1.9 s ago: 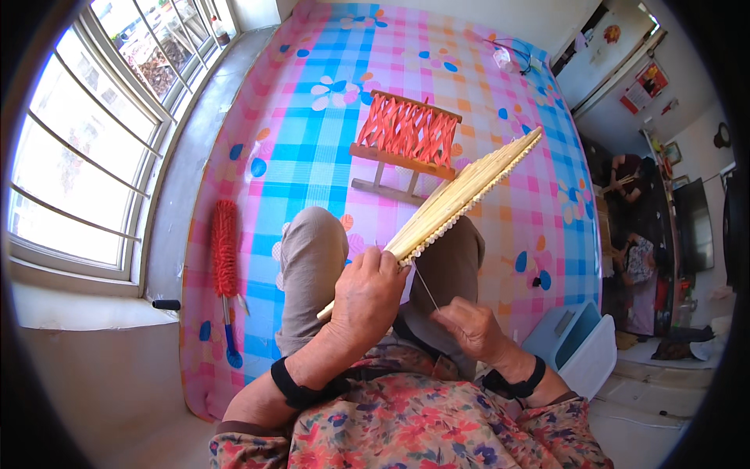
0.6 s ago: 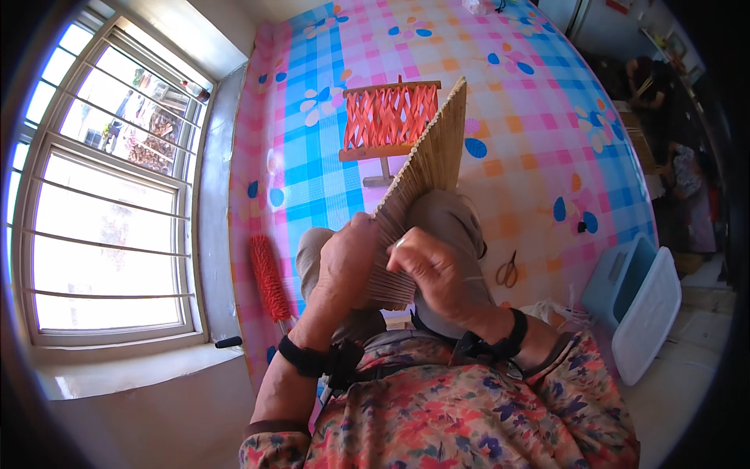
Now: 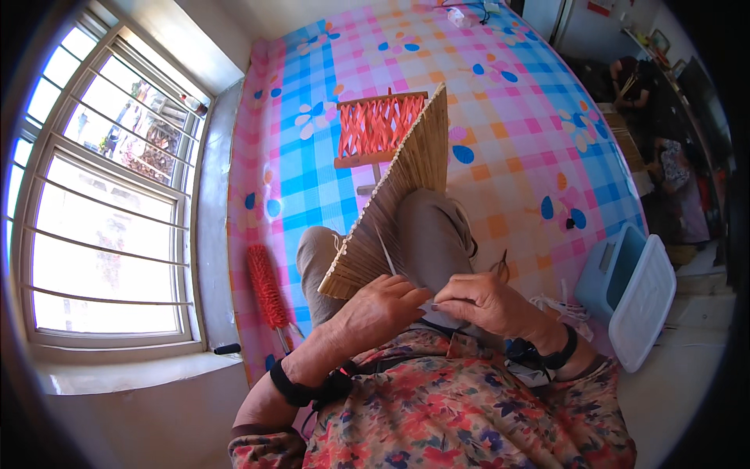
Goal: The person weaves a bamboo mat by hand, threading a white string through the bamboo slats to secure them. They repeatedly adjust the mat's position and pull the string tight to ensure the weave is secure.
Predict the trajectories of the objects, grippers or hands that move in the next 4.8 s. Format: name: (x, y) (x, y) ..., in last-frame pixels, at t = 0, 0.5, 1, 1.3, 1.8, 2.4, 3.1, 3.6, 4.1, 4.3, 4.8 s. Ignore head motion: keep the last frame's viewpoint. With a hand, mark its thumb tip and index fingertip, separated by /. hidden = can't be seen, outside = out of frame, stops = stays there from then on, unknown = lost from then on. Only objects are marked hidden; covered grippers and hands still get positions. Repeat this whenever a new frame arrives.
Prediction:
bamboo slat mat: (393, 193) (393, 193) (393, 193) (393, 193) (400, 195) (380, 188) (309, 223) (300, 227) stops
needle with white string: (388, 258) (456, 281) (471, 256) (475, 254) (408, 231) (354, 227) (283, 275) (275, 282) stops
left hand: (409, 313)/(422, 299) (371, 308)/(375, 300) (379, 310)/(386, 303) (386, 315)/(400, 302) (356, 257)/(347, 236) (323, 271)/(321, 251) (284, 308)/(293, 296) stops
right hand: (443, 312)/(438, 306) (537, 263)/(534, 264) (562, 209)/(561, 207) (566, 182)/(561, 168) (429, 207)/(426, 200) (363, 240)/(355, 227) (297, 274)/(283, 271) (287, 278)/(275, 277) (291, 277)/(275, 277) stops

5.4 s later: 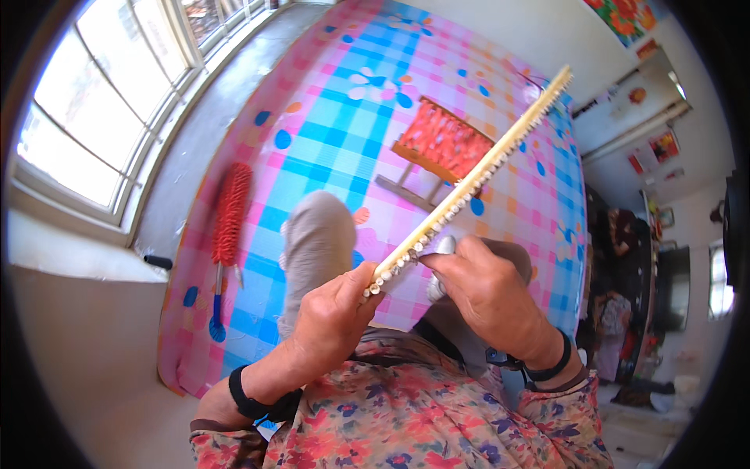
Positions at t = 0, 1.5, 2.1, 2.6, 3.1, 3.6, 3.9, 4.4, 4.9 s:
bamboo slat mat: (469, 188) (488, 264) (486, 264) (485, 263) (485, 263) (481, 262) stops
left hand: (371, 300)/(376, 266) (413, 351)/(431, 320) (411, 350)/(429, 318) (409, 350)/(429, 317) (416, 351)/(434, 318) (418, 351)/(433, 321) stops
right hand: (445, 278)/(426, 261) (466, 355)/(469, 339) (465, 348)/(464, 333) (461, 340)/(463, 336) (473, 352)/(471, 344) (481, 355)/(479, 353) (478, 359)/(476, 349) (476, 350)/(474, 348) (475, 352)/(471, 340)

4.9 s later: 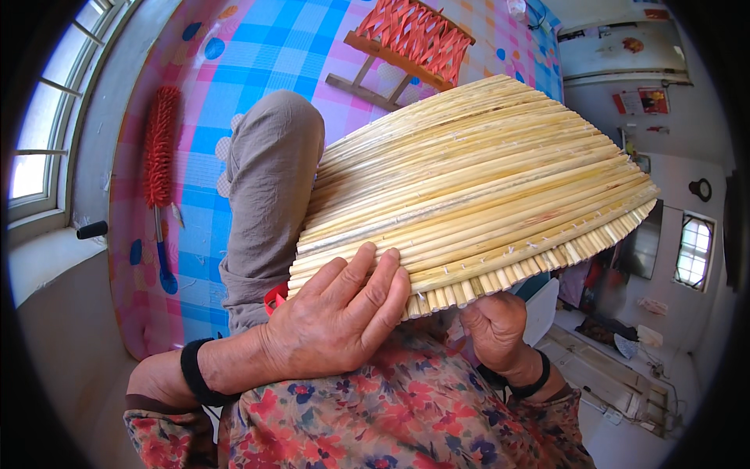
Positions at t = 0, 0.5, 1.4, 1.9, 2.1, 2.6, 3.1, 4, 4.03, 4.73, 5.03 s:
bamboo slat mat: (463, 185) (471, 191) (481, 190) (485, 191) (485, 193) (488, 200) (493, 194) (457, 161) (454, 160) (378, 105) (374, 90)
needle with white string: hidden hidden hidden (406, 252) (409, 249) (417, 243) (413, 239) (413, 265) (409, 264) (325, 187) (318, 179)
left hand: (383, 306)/(395, 270) (383, 305)/(399, 267) (383, 298)/(393, 259) (380, 299)/(394, 260) (384, 294)/(402, 257) (390, 288)/(412, 250) (393, 286)/(411, 250) (362, 270)/(401, 240) (356, 266)/(395, 234) (294, 222)/(309, 187) (297, 224)/(312, 195)
right hand: (453, 305)/(448, 290) (455, 300)/(448, 286) (463, 293)/(452, 284) (454, 287)/(440, 297) (453, 279)/(441, 288) (453, 267)/(443, 273) (457, 256)/(444, 261) (431, 304)/(425, 289) (425, 310)/(423, 298) (320, 195)/(334, 183) (318, 193)/(330, 188)

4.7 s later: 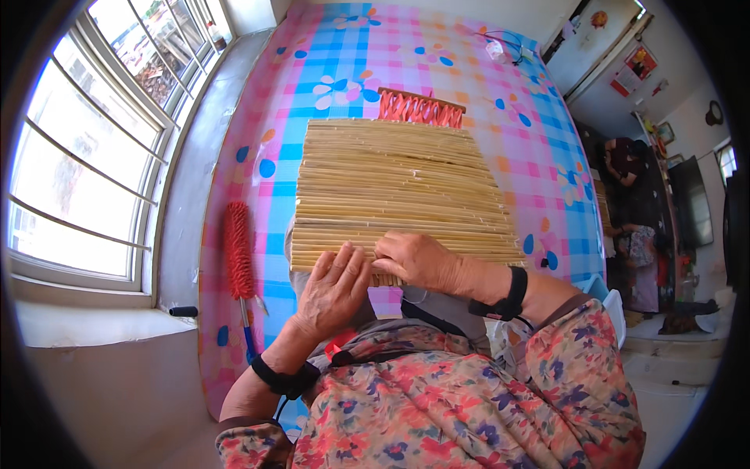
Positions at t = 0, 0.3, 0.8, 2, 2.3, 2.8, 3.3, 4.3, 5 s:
bamboo slat mat: (398, 193) (393, 184) (383, 199) (390, 193) (390, 190) (395, 186) (389, 187) stops
needle with white string: (377, 258) (371, 254) (366, 203) (367, 232) (375, 219) (356, 239) (362, 223) (398, 202) (398, 202)
left hand: (360, 286)/(366, 260) (362, 288)/(369, 265) (346, 283)/(353, 261) (348, 276)/(356, 255) (353, 281)/(358, 257) (377, 289)/(374, 258) (360, 287)/(371, 261) (351, 278)/(338, 252) (356, 281)/(337, 258)
right hand: (375, 264)/(383, 255) (373, 263)/(381, 259) (374, 156)/(364, 175) (369, 219)/(372, 219) (365, 186)/(364, 189) (347, 200)/(340, 210) (347, 188)/(345, 194) (392, 260)/(388, 258) (393, 261)/(380, 258)

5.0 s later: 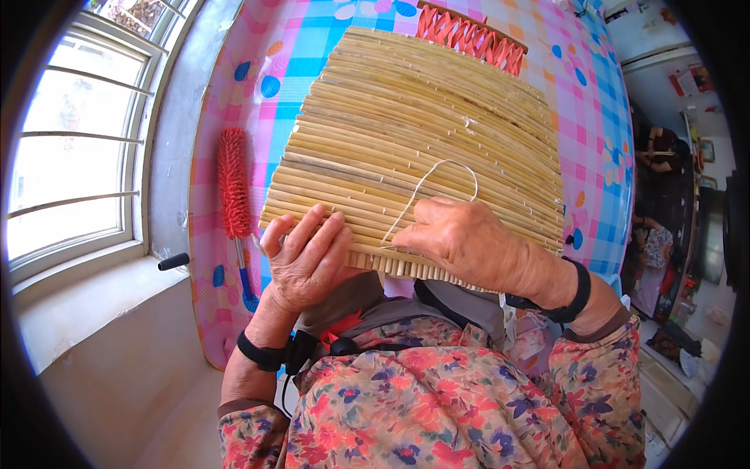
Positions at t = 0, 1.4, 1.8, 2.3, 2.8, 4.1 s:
bamboo slat mat: (420, 147) (415, 150) (415, 151) (415, 151) (413, 153) (619, 134)
right hand: (416, 251)/(399, 243) (413, 245)/(410, 243) (411, 244)/(403, 241) (421, 245)/(402, 240) (413, 249)/(410, 244) (675, 220)/(695, 163)

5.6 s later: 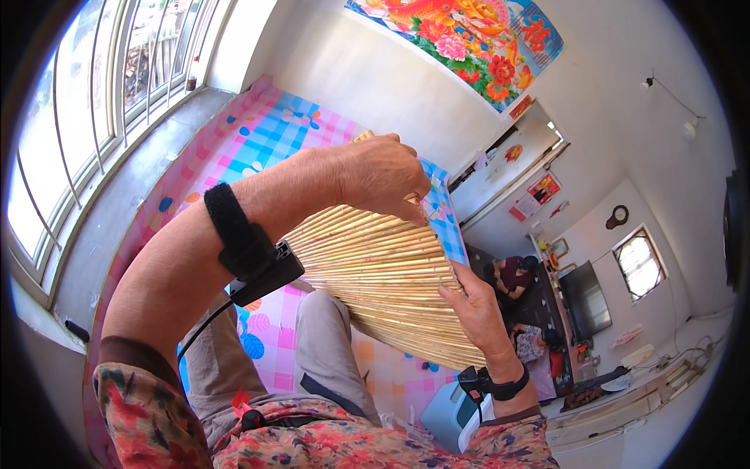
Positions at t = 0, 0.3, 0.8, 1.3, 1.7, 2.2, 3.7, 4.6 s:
bamboo slat mat: (384, 256) (382, 259) (383, 268) (384, 298) (390, 330) (388, 342) (374, 339) (385, 323)
left hand: (417, 225)/(403, 202) (406, 231)/(400, 208) (397, 242)/(394, 219) (396, 288)/(395, 267) (426, 326)/(422, 313) (437, 333)/(454, 343) (424, 336)/(423, 318) (422, 307)/(416, 293)
right hand: (441, 288)/(440, 260) (437, 292)/(437, 264) (430, 307)/(431, 276) (430, 347)/(422, 321) (459, 320)/(453, 309) (465, 336)/(469, 333) (451, 335)/(444, 332) (441, 306)/(432, 291)

